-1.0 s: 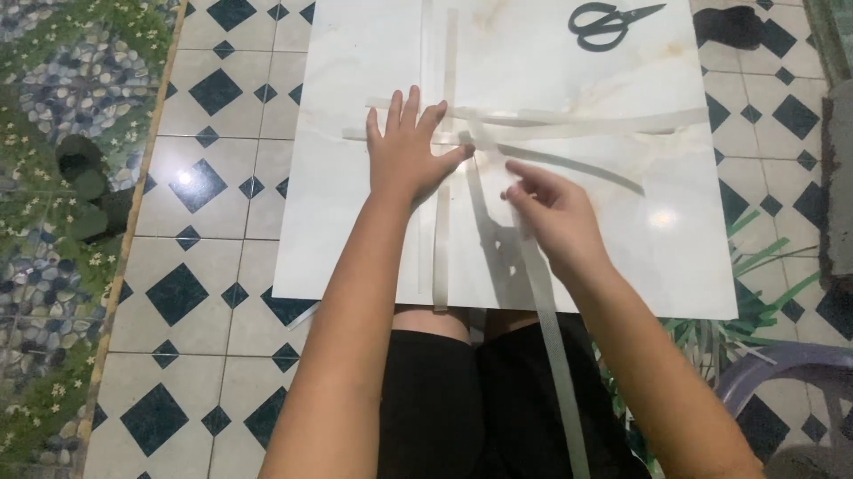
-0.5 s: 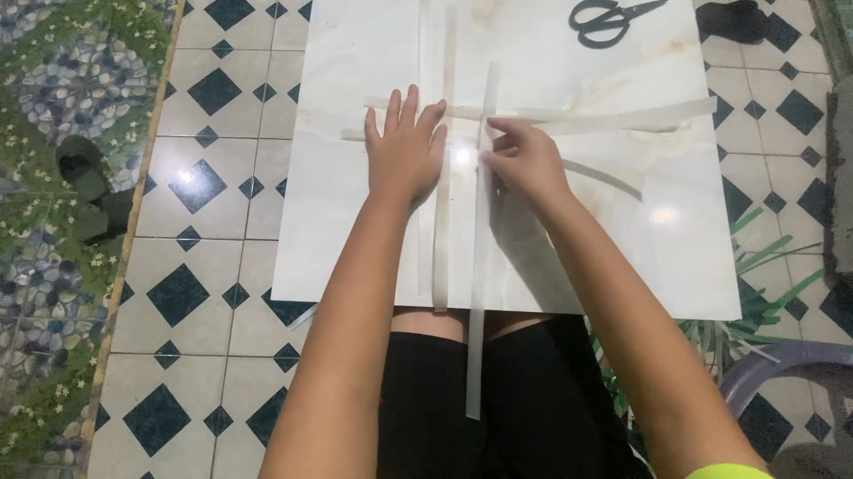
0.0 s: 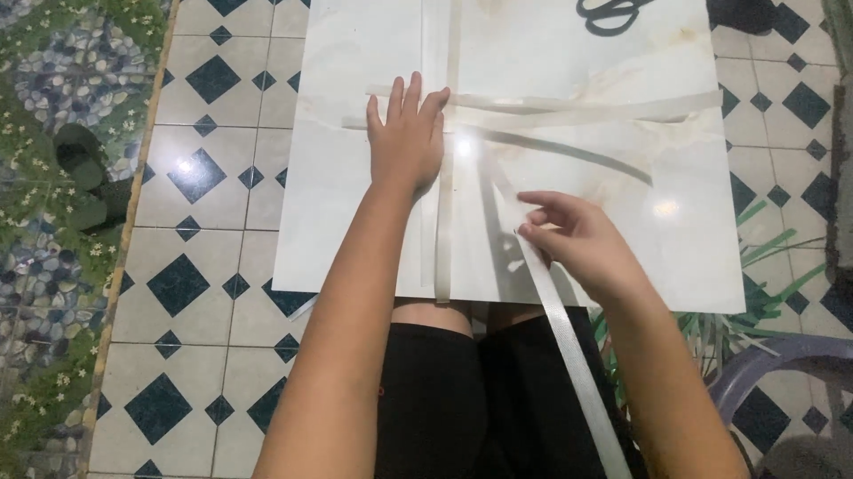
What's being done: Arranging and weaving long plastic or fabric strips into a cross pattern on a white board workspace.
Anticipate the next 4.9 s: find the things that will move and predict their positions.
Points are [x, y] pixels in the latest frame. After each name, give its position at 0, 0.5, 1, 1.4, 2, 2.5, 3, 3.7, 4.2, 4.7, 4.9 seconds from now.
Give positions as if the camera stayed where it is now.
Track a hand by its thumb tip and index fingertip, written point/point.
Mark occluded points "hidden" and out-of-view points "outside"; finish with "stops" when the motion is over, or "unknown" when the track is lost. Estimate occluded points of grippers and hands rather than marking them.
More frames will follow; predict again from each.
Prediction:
translucent white plastic strip: [554, 306] [515, 308] [508, 303] [499, 272] [464, 214] [457, 184] [457, 187] [456, 187] [462, 188] stops
long translucent white plastic strip: [560, 118] [561, 117] [566, 105] [565, 99] [559, 96] [561, 94] [561, 100] [547, 116] [546, 111] [548, 105] [545, 102]
curved grayish plastic strip: [509, 138] [509, 138] [509, 138] [509, 138] [509, 138] [509, 138] [512, 130] [508, 125] stops
left hand: [435, 117]/[446, 97] [432, 118]/[442, 98] [433, 117]/[444, 97] [433, 118]/[444, 98] [432, 119]/[444, 97] [433, 119]/[445, 98] [404, 125]/[418, 86] [415, 129]/[439, 95] [412, 129]/[436, 93] [429, 121]/[434, 90] [430, 123]/[434, 90]
right hand: [522, 225]/[516, 199] [493, 203]/[493, 177] [491, 216]/[489, 198] [491, 178]/[485, 151] [466, 170]/[472, 164] [455, 204]/[463, 165] [469, 159]/[473, 122] [462, 137]/[458, 107] [462, 133]/[458, 99] stops

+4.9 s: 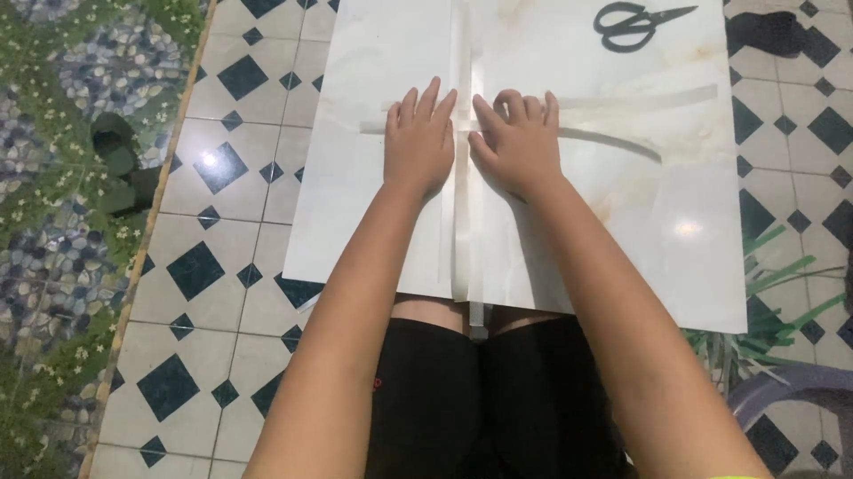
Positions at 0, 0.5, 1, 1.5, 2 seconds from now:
cream plastic strip: [538, 102] [522, 104] stops

